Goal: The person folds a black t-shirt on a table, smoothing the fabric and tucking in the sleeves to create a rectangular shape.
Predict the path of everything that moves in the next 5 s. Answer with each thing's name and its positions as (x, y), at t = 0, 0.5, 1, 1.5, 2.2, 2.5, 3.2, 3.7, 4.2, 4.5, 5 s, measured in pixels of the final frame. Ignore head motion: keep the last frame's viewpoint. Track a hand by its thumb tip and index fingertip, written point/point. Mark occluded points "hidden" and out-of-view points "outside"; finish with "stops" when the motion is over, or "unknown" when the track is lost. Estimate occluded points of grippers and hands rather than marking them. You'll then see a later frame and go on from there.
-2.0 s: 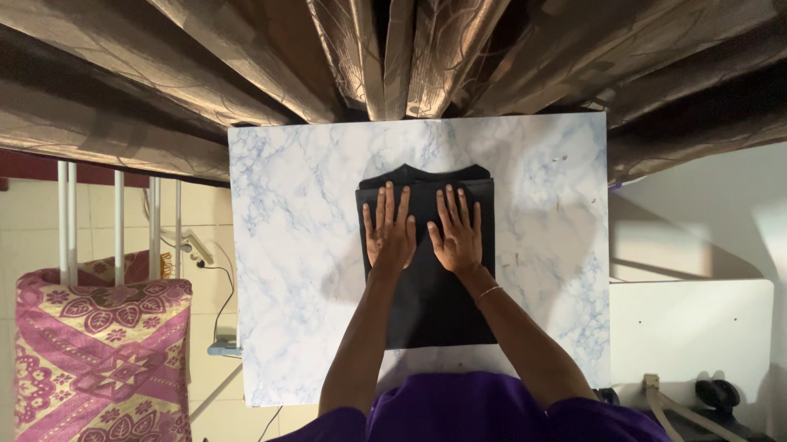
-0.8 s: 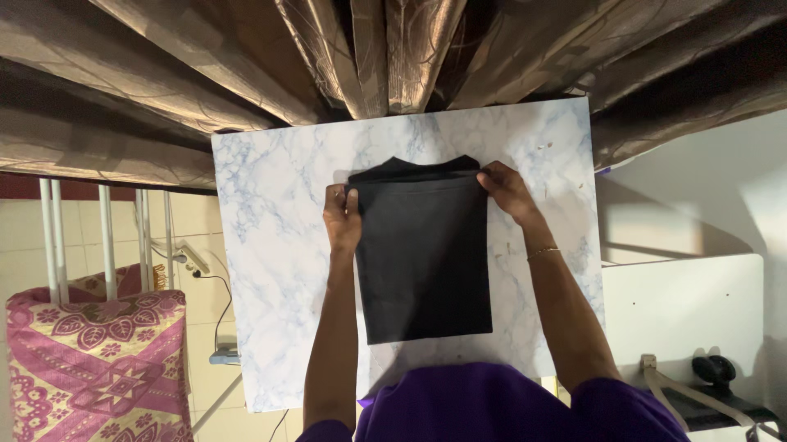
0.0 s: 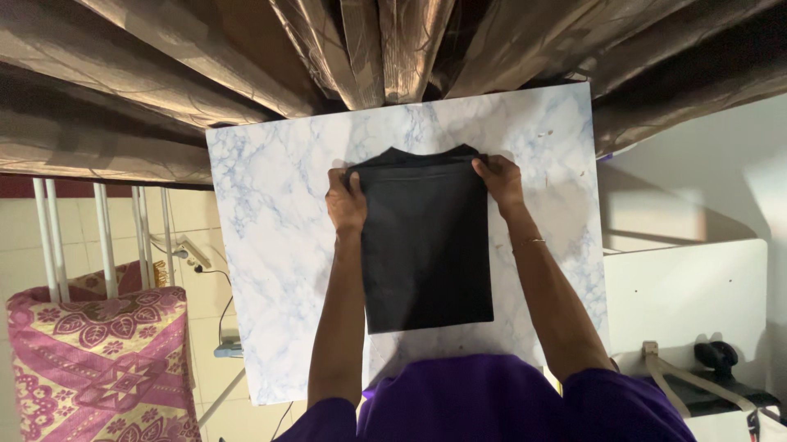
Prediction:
left hand: (355, 175)/(345, 173) (404, 222)/(399, 198) (395, 197)/(389, 168) (395, 217)/(380, 190) (398, 220)/(378, 194) (381, 201)/(361, 178) (395, 217)/(383, 189) (402, 242)/(386, 217) (394, 303)/(374, 281) (373, 333)/(366, 328) (374, 338)/(369, 331)
right hand: (476, 162)/(483, 165) (452, 205)/(462, 181) (436, 237)/(441, 209) (435, 235)/(440, 207) (433, 235)/(438, 206) (434, 235)/(439, 207) (438, 197)/(451, 165) (415, 280)/(421, 248) (442, 312)/(461, 280) (481, 309)/(491, 298) (483, 331)/(484, 328)

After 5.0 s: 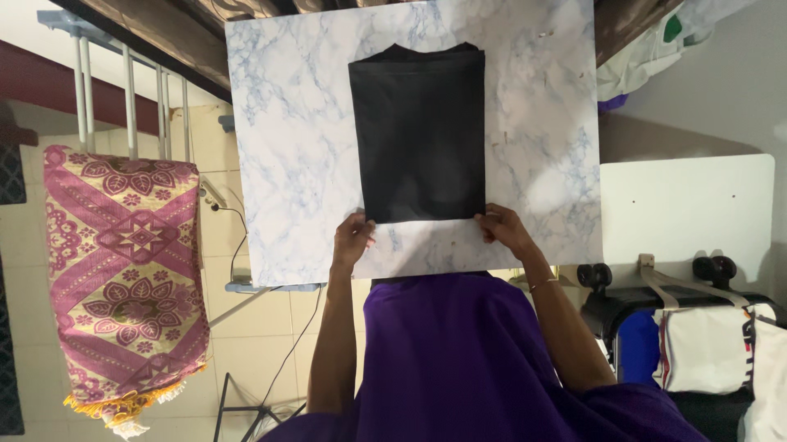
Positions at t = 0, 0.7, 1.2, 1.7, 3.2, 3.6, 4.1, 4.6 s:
left hand: (372, 223)/(368, 220) (366, 221)/(367, 221) (355, 216)/(345, 213) (404, 180)/(394, 152) (403, 148)/(393, 124) (406, 103)/(397, 77) (397, 80)/(380, 54) (411, 160)/(400, 132)
right hand: (476, 216)/(478, 218) (484, 211)/(483, 217) (487, 198)/(494, 199) (416, 185)/(418, 159) (444, 138)/(456, 113) (417, 105)/(420, 74) (425, 81)/(440, 52) (435, 143)/(466, 114)

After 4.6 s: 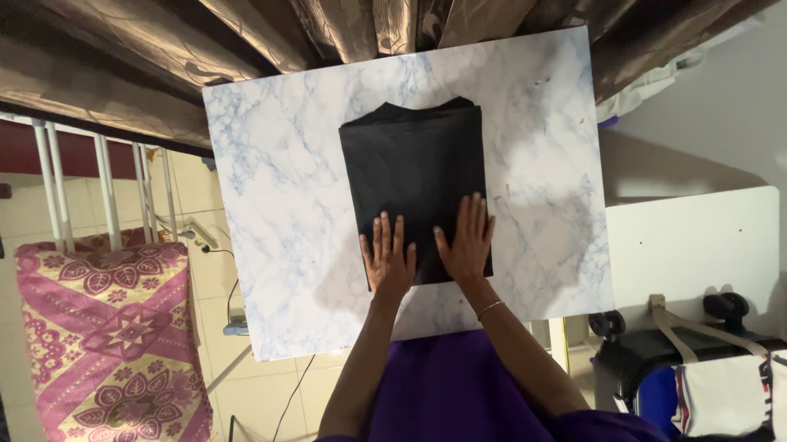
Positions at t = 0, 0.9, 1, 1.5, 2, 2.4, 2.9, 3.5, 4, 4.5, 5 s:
black t-shirt: (418, 195) (421, 191) (421, 191) (424, 194) (426, 213) (426, 231) (424, 233) (421, 215) stops
left hand: (412, 245)/(399, 217) (383, 300)/(372, 298) (379, 298)/(371, 298) (381, 297)/(377, 302) (383, 323)/(387, 314) (394, 350)/(393, 336) (380, 337)/(379, 325) (359, 224)/(358, 236) (357, 201)/(358, 208) (353, 196)/(355, 201) (355, 195)/(353, 197)
right hand: (436, 227)/(467, 197) (487, 284)/(498, 274) (489, 284)/(501, 277) (500, 286)/(500, 287) (505, 308)/(490, 296) (501, 335)/(499, 324) (510, 305)/(510, 301) (486, 201)/(484, 210) (478, 193)/(473, 195) (468, 185)/(474, 185) (471, 188)/(476, 199)

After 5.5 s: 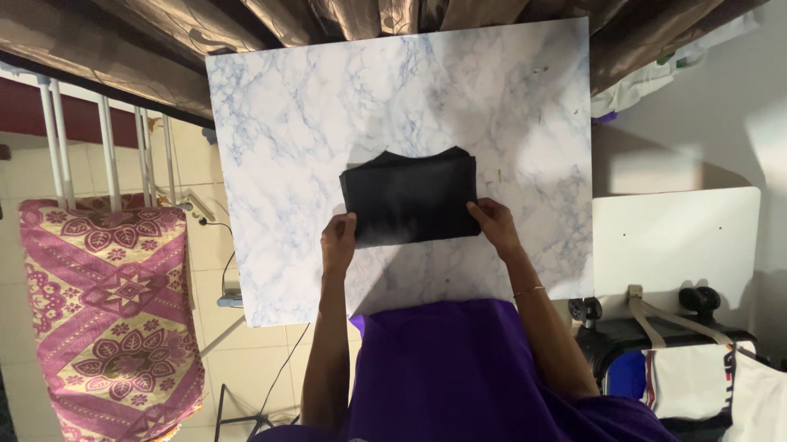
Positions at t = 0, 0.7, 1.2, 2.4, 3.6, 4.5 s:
left hand: (353, 215)/(353, 222) (357, 215)/(356, 220) (356, 195)/(356, 199) (356, 184)/(348, 188) (388, 202)/(374, 176) (395, 194)/(382, 168)
right hand: (469, 203)/(470, 211) (476, 199)/(471, 207) (473, 179)/(469, 186) (466, 171)/(484, 163) (410, 209)/(414, 177) (443, 182)/(459, 155)

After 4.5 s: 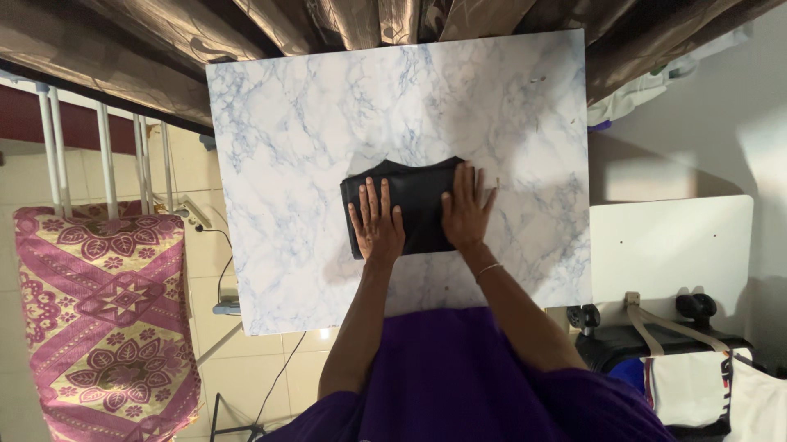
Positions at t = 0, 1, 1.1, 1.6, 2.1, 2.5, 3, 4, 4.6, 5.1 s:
left hand: (397, 207)/(383, 181) (415, 210)/(410, 181) (414, 208)/(410, 179) (390, 204)/(376, 177) (369, 206)/(357, 179) (408, 215)/(400, 187) (386, 210)/(369, 185) (393, 207)/(379, 181) (410, 207)/(406, 180) (397, 197)/(380, 171)
right hand: (444, 194)/(461, 167) (422, 211)/(424, 182) (421, 211)/(423, 182) (430, 203)/(440, 176) (463, 195)/(478, 168) (419, 214)/(418, 186) (432, 204)/(450, 175) (432, 204)/(442, 174) (417, 207)/(414, 181) (432, 192)/(439, 166)

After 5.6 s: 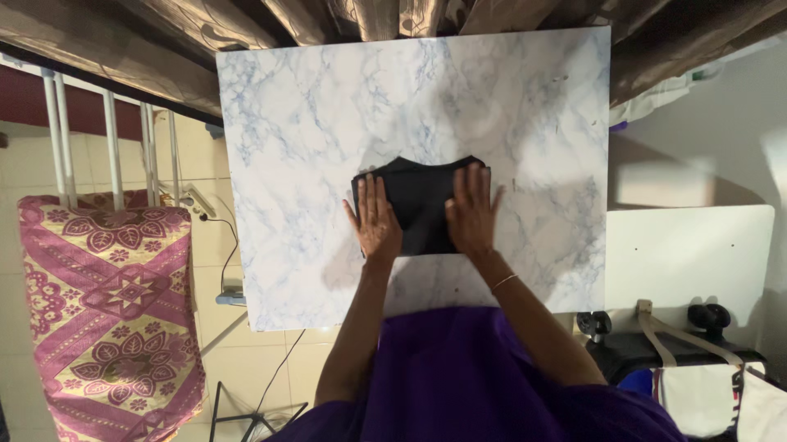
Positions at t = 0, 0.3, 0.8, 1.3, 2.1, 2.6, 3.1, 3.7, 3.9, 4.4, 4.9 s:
left hand: (387, 206)/(378, 180) (413, 225)/(404, 197) (386, 232)/(373, 208) (375, 244)/(358, 223) (372, 249)/(362, 247) (377, 262)/(369, 269) (397, 244)/(390, 214) (388, 227)/(387, 203) (389, 239)/(381, 217) (402, 193)/(394, 172) (402, 143)/(400, 130)
right hand: (449, 201)/(461, 170) (424, 229)/(430, 200) (443, 226)/(456, 198) (481, 235)/(494, 212) (478, 245)/(496, 242) (490, 232)/(500, 228) (463, 242)/(463, 242) (470, 211)/(474, 210) (463, 184)/(470, 179) (455, 216)/(465, 206) (452, 243)/(463, 240)

